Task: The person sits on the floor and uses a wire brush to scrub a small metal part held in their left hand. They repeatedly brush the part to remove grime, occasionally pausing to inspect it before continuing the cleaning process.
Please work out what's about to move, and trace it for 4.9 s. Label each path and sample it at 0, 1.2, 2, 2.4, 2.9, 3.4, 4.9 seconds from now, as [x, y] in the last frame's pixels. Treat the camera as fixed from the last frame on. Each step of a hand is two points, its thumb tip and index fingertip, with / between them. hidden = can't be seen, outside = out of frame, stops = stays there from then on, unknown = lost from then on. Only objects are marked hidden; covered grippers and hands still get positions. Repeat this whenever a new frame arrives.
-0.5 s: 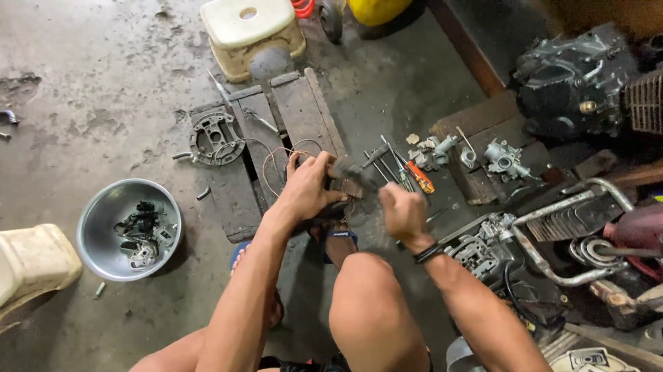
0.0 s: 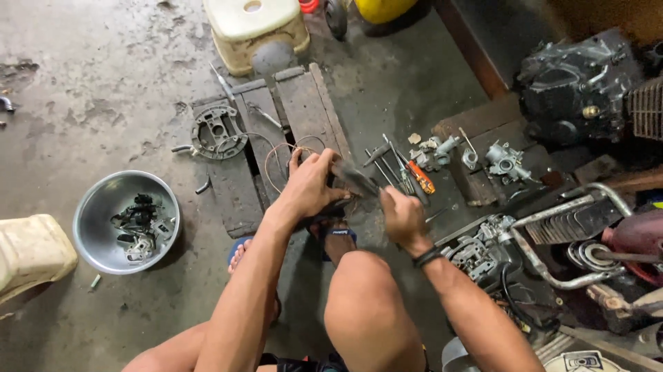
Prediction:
wire brush: [359, 179] [391, 192] [397, 200] [397, 201] [389, 195] [369, 191] [382, 212]
right hand: [384, 191]/[389, 208] [410, 197]/[408, 216] [412, 212]/[413, 227] [413, 216]/[416, 230] [403, 209]/[401, 211] [386, 202]/[381, 214] [394, 220]/[385, 220]

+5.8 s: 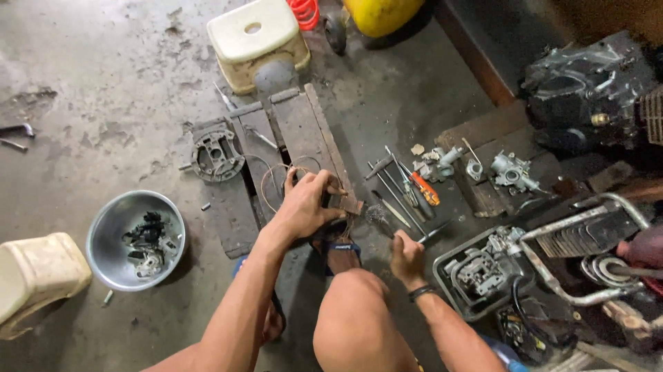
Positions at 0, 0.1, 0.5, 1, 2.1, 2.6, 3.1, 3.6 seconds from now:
wire brush: [384, 224] [389, 231] [388, 236] [391, 233] [384, 207] [371, 202] [359, 198] [365, 202]
right hand: [398, 238]/[395, 250] [402, 243]/[405, 256] [404, 250]/[403, 259] [411, 247]/[405, 261] [396, 213]/[402, 230] [392, 217]/[394, 232] [380, 213]/[388, 228] [386, 214]/[392, 232]

